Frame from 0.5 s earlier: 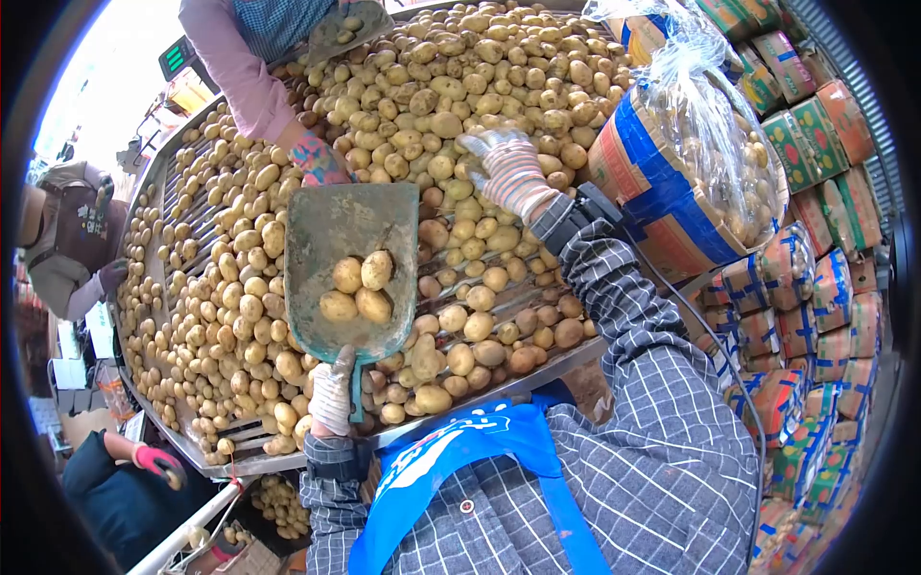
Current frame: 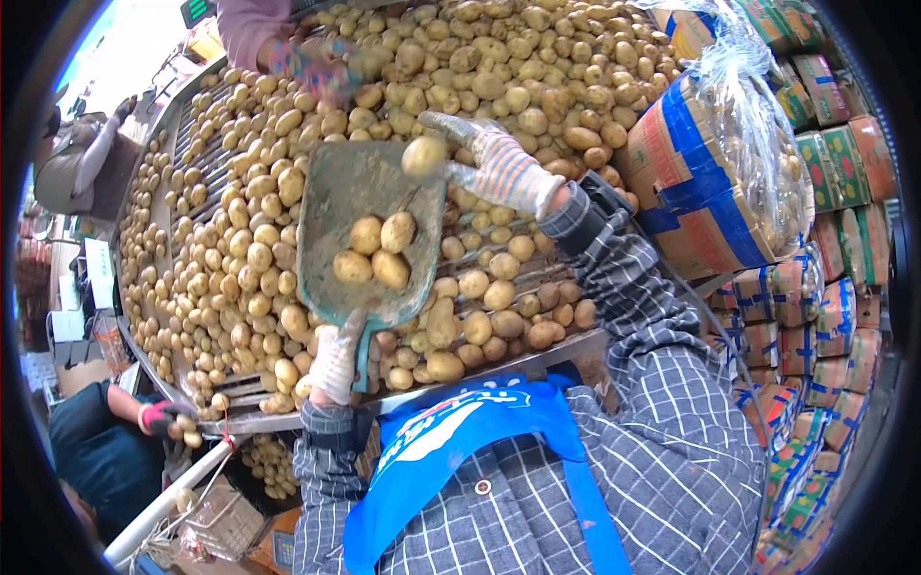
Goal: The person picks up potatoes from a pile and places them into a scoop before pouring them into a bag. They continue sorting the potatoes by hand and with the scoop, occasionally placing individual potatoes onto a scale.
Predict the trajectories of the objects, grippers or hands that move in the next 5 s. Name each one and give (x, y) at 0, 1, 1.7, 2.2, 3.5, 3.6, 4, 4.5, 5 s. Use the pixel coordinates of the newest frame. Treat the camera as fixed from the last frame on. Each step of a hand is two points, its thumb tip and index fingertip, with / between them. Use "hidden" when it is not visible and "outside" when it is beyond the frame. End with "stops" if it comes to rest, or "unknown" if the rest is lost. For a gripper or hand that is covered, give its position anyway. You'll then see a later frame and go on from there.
green plastic scoop: (370, 234) (366, 269) (361, 296) (371, 292) (290, 396) (284, 409) (279, 457) (340, 525) (328, 525)
small bunch of potatoes: (374, 250) (361, 285) (349, 317) (365, 314) (302, 418) (294, 425) (288, 466) (352, 534) (339, 532)
large oval yellow potato: (423, 157) (396, 307) (375, 311) (375, 321) hidden hidden (298, 487) (260, 470) (281, 486)
round yellow potato: (504, 266) (476, 292) (355, 363) (367, 367) (326, 444) (318, 448) (290, 468) (269, 484) hidden
left hand: (361, 310)/(374, 345) (355, 349)/(378, 372) (353, 373)/(367, 401) (369, 377)/(377, 390) (333, 448)/(361, 454) (324, 451)/(353, 457) (315, 495)/(340, 491) (376, 554)/(391, 551) (365, 552)/(376, 546)
right hand: (437, 163)/(434, 113) (471, 313)/(466, 264) (415, 340)/(391, 291) (453, 358)/(450, 313) (349, 435)/(308, 436) (336, 440)/(300, 439) (318, 498)/(282, 480) (257, 475)/(266, 467) (273, 487)/(274, 481)

